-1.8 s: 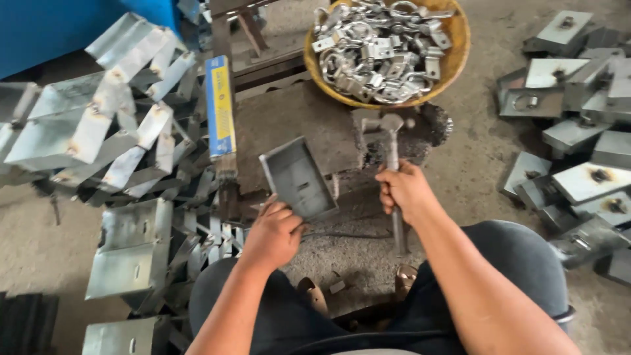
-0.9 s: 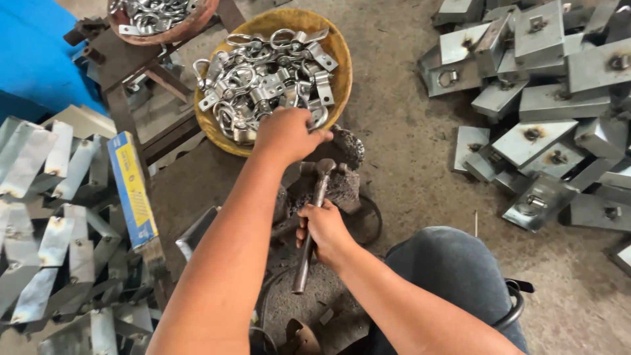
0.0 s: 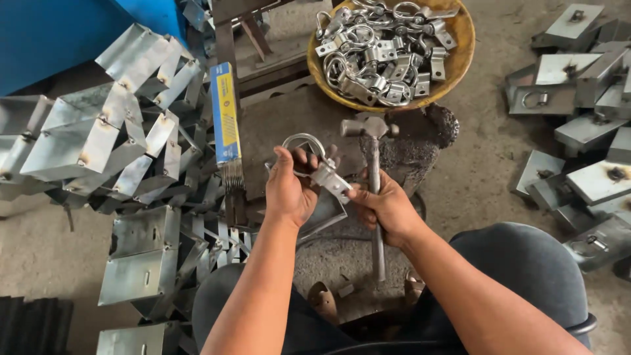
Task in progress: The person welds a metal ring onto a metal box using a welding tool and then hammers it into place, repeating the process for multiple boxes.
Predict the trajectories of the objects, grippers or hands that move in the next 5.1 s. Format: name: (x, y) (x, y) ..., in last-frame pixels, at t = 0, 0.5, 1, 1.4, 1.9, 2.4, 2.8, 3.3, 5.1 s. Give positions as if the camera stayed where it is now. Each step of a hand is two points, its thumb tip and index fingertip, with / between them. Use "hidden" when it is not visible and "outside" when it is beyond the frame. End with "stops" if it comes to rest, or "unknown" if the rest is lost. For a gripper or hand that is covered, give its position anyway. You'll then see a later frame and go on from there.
dark steel box: (317, 207) (317, 207) (317, 207) (317, 207) (295, 196) (282, 202) (293, 195) (300, 194) (281, 156)
metal ring with bracket: (315, 165) (326, 171) (318, 185) (294, 180) (294, 172) (289, 168) (298, 172) (304, 173) (290, 141)
ball-peen hammer: (375, 173) (376, 165) (362, 175) (373, 163) (359, 168) (313, 198) (435, 188) (329, 174) (387, 170)
left hand: (277, 147)/(299, 158) (306, 172)/(303, 157) (293, 159)/(298, 164) (286, 154)/(286, 161) (289, 152)/(283, 146) (286, 156)/(285, 152) (287, 156)/(274, 144) (292, 159)/(287, 155) (286, 142)/(281, 139)
right hand: (355, 188)/(365, 178) (359, 189)/(368, 180) (340, 207)/(354, 192) (358, 187)/(369, 180) (359, 189)/(366, 161) (332, 214)/(329, 189) (366, 192)/(376, 179) (335, 209)/(334, 179) outside

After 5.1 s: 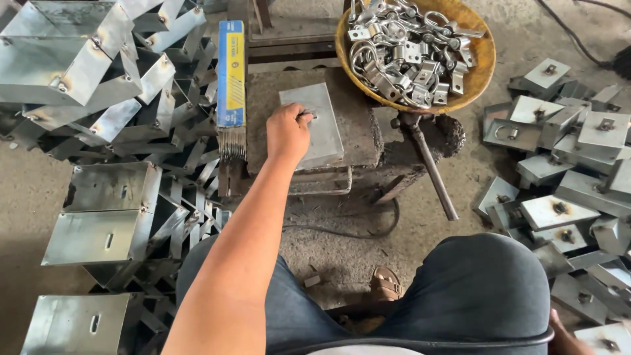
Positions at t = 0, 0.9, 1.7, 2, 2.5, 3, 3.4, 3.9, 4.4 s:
welding electrode holder with rod: hidden hidden (404, 139) (395, 144) (388, 151) (384, 149) stops
left hand: (308, 116)/(304, 112) (300, 111)/(302, 105) (296, 112)/(296, 107) stops

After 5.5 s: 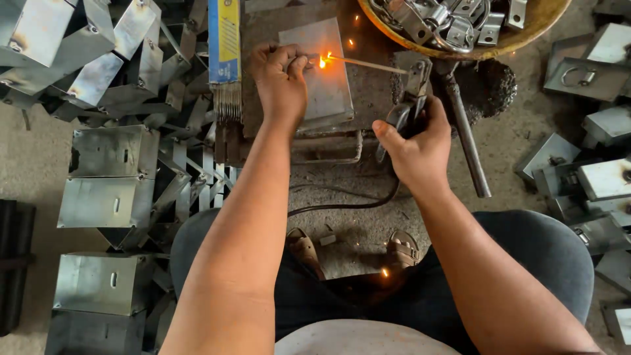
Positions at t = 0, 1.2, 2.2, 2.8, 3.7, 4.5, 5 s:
dark steel box: (319, 75) (319, 64) (319, 75) (324, 78) (340, 88) stops
metal ring with bracket: (314, 62) (314, 51) (318, 66) (325, 104) (337, 76) stops
welding electrode holder with rod: (409, 106) (434, 91) (449, 100) (473, 98) (438, 95) (437, 108) (437, 117)
left hand: (300, 57)/(305, 55) (300, 46)/(306, 44) (355, 120)/(290, 96) (287, 129)/(343, 120) (293, 124)/(272, 71) (368, 232)/(366, 202) (373, 236)/(370, 215)
right hand: (378, 123)/(405, 104) (398, 102)/(425, 87) (413, 112)/(448, 79) (444, 101)/(479, 77) (406, 112)/(450, 93) (410, 128)/(449, 108) (408, 132)/(445, 114)

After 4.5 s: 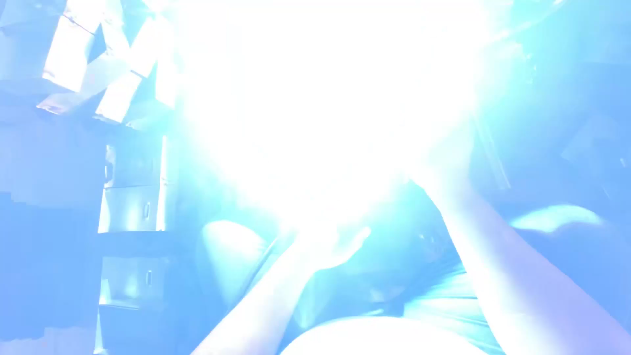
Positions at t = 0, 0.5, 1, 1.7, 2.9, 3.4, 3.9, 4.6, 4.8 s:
welding electrode holder with rod: (413, 111) (413, 119) (409, 119) (322, 182) (320, 168) (328, 170) (325, 169) (433, 116) (512, 199)
left hand: (365, 234)/(360, 205) (371, 239)/(367, 218) (371, 241)/(368, 220) (380, 259)/(378, 234) (378, 268)/(388, 239) (382, 267)/(390, 239) (379, 268)/(387, 240) (370, 245)/(368, 220) (333, 232)/(324, 203)
right hand: (388, 131)/(422, 109) (388, 136)/(420, 115) (392, 133)/(422, 114) (311, 195)/(325, 159) (312, 183)/(320, 152) (319, 183)/(326, 153) (321, 181)/(327, 151) (445, 91)/(460, 97) outside/(617, 53)

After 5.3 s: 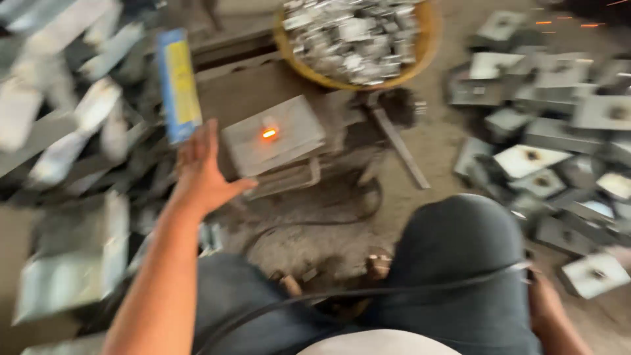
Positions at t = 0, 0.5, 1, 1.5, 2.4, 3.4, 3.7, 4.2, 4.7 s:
dark steel box: (273, 136) (260, 135) (436, 104) (467, 98) stops
metal ring with bracket: (269, 129) (293, 126) (488, 102) hidden hidden (465, 97) stops
welding electrode holder with rod: (527, 271) (502, 299) hidden hidden hidden hidden hidden hidden hidden
shiny steel box: hidden hidden hidden hidden outside (289, 131) (302, 146) (312, 185) (327, 192)
left hand: (251, 186)/(211, 125) (251, 163)/(242, 104) (433, 117)/(448, 49) (294, 159)/(277, 120) (35, 131)/(13, 129) (300, 167)/(291, 163) (291, 198)/(295, 194) (353, 98)/(339, 96) (360, 43)/(343, 31)
right hand: (526, 264)/(505, 269) (513, 282)/(500, 288) (511, 293)/(497, 297) (570, 262)/(570, 268) (372, 157)/(373, 158) (335, 181)/(333, 185) (330, 180)/(326, 183) (323, 188)/(324, 192) (332, 174)/(332, 183)

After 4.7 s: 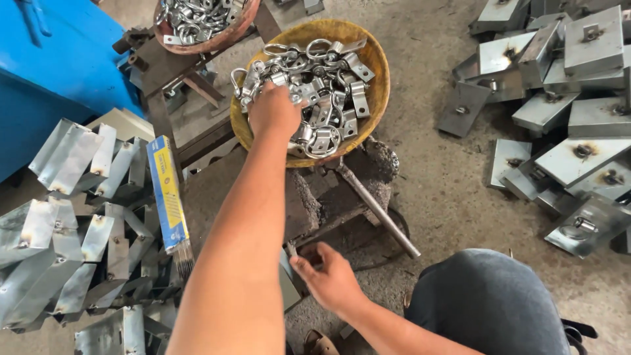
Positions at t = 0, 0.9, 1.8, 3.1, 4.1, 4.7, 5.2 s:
ball-peen hammer: (371, 201) (371, 201) (364, 163) outside (316, 248) (341, 207) (348, 198)
shiny steel box: (290, 281) (255, 279) (265, 266) (281, 247) (281, 240) (287, 230) (284, 249)
metal ring with bracket: (281, 87) (253, 266) (251, 248) (269, 231) (267, 226) (272, 219) (269, 237)
left hand: (304, 104)/(286, 96) (201, 253)/(223, 256) (236, 226)/(234, 221) (253, 212)/(250, 204) (247, 211)/(243, 198) (257, 209)/(249, 204) (255, 227)/(245, 217)
right hand: (293, 259)/(303, 261) (288, 282)/(288, 287) (386, 195)/(394, 170) (379, 349)/(390, 318) (341, 301)/(358, 297) (359, 246)/(377, 247) (364, 234)/(380, 232)

